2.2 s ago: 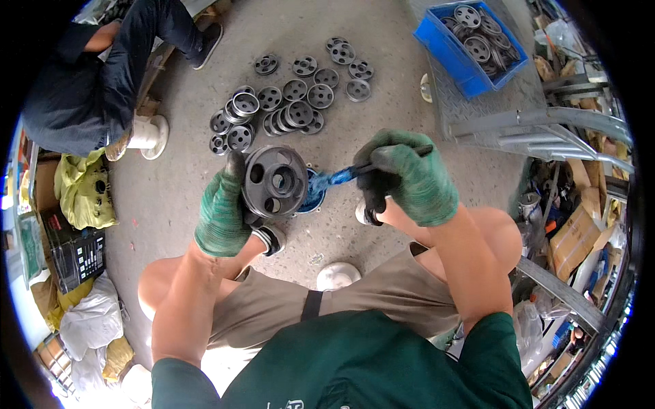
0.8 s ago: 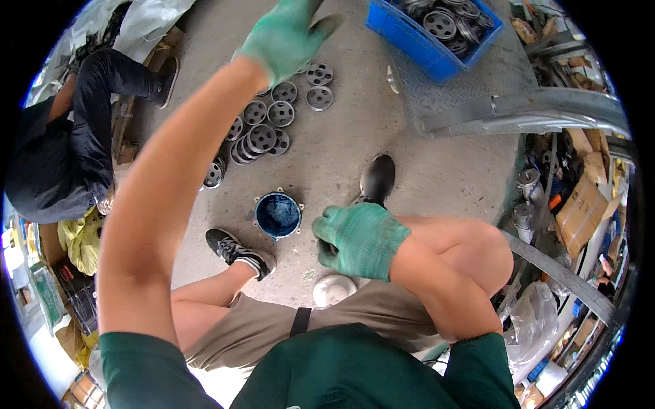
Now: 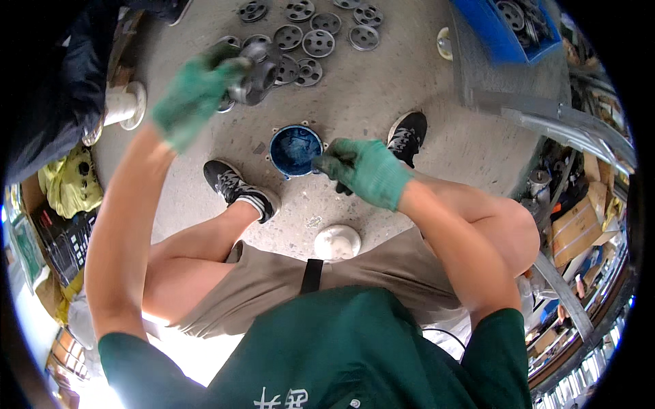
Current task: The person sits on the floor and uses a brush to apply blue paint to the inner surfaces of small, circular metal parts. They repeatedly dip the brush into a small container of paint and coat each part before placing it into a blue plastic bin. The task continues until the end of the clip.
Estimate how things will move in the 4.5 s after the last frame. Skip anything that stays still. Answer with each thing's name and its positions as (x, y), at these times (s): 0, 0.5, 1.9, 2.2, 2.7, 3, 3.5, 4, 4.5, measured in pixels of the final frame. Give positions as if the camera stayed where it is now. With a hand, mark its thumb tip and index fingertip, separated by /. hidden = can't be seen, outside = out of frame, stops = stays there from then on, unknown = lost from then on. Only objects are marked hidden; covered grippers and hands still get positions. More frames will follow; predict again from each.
grey metal pulley wheel: (254, 80) (136, 156) (247, 168) (260, 185) (261, 172) (258, 158) (288, 117) hidden hidden
small paint brush: (325, 164) (300, 148) (310, 157) (345, 188) (326, 186) (339, 173) (362, 173) (383, 171) (390, 155)
left hand: (256, 67)/(252, 62) (109, 181)/(116, 153) (216, 157)/(233, 148) (221, 167)/(246, 162) (263, 195)/(253, 164) (233, 172)/(235, 138) (297, 121)/(290, 111) (315, 15)/outside (289, 91)/(292, 72)
right hand: (321, 167)/(326, 164) (291, 146)/(293, 143) (314, 169)/(296, 148) (359, 203)/(340, 184) (326, 189)/(313, 177) (378, 137)/(345, 153) (351, 186)/(352, 176) (375, 177)/(377, 167) (382, 160)/(385, 152)

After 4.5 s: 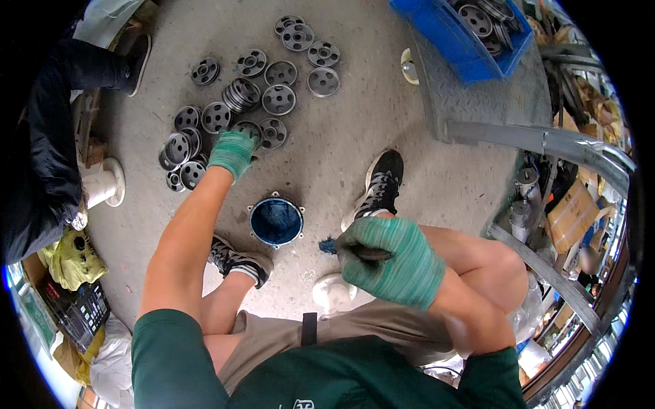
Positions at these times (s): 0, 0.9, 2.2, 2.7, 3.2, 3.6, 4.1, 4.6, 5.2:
grey metal pulley wheel: (247, 135) (221, 310) (248, 315) (213, 315) (240, 307) (250, 287) (261, 212) hidden hidden
small paint brush: (353, 249) (292, 345) (304, 350) (323, 374) (322, 358) (320, 337) (313, 272) (310, 265) (309, 258)
left hand: (255, 156)/(254, 134) (200, 322)/(208, 286) (244, 333)/(242, 294) (198, 336)/(198, 294) (240, 326)/(228, 289) (258, 314)/(240, 293) (270, 227)/(263, 200) (460, 177)/(473, 134) (190, 276)/(161, 244)
right hand: (345, 258)/(347, 247) (296, 321)/(276, 300) (318, 327)/(302, 325) (330, 336)/(314, 324) (313, 333)/(305, 330) (308, 327)/(307, 315) (330, 292)/(330, 276) (327, 301)/(326, 290) (337, 252)/(337, 242)

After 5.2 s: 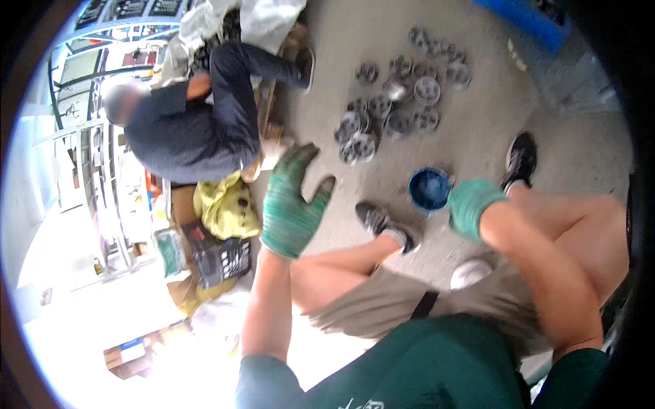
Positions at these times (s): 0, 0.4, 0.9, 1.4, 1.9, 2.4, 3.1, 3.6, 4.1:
small paint brush: (434, 214) (436, 217) (436, 215) (374, 192) hidden hidden hidden hidden hidden
metal platform cart: (568, 56) (568, 56) (568, 56) (568, 56) outside hidden hidden hidden hidden
left hand: (334, 177)/(320, 149) (301, 186)/(286, 164) (304, 188)/(290, 163) (351, 243)/(348, 210) (394, 210)/(399, 197) unknown
right hand: (459, 214)/(462, 209) (436, 209)/(437, 201) (432, 220)/(436, 213) (420, 164)/(417, 146) unknown

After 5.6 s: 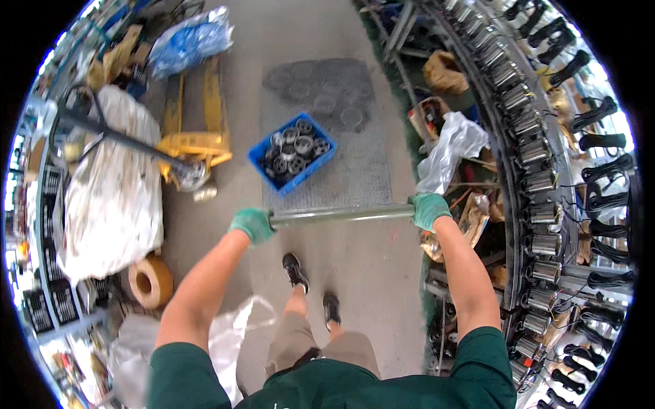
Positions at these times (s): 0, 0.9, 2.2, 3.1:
metal platform cart: (323, 138) (337, 21) outside outside
blue plastic bin: (292, 153) (318, 34) outside outside
left hand: (275, 228)/(271, 221) (340, 70)/(336, 69) outside outside
right hand: (419, 211)/(416, 204) (431, 55)/(432, 57) outside outside

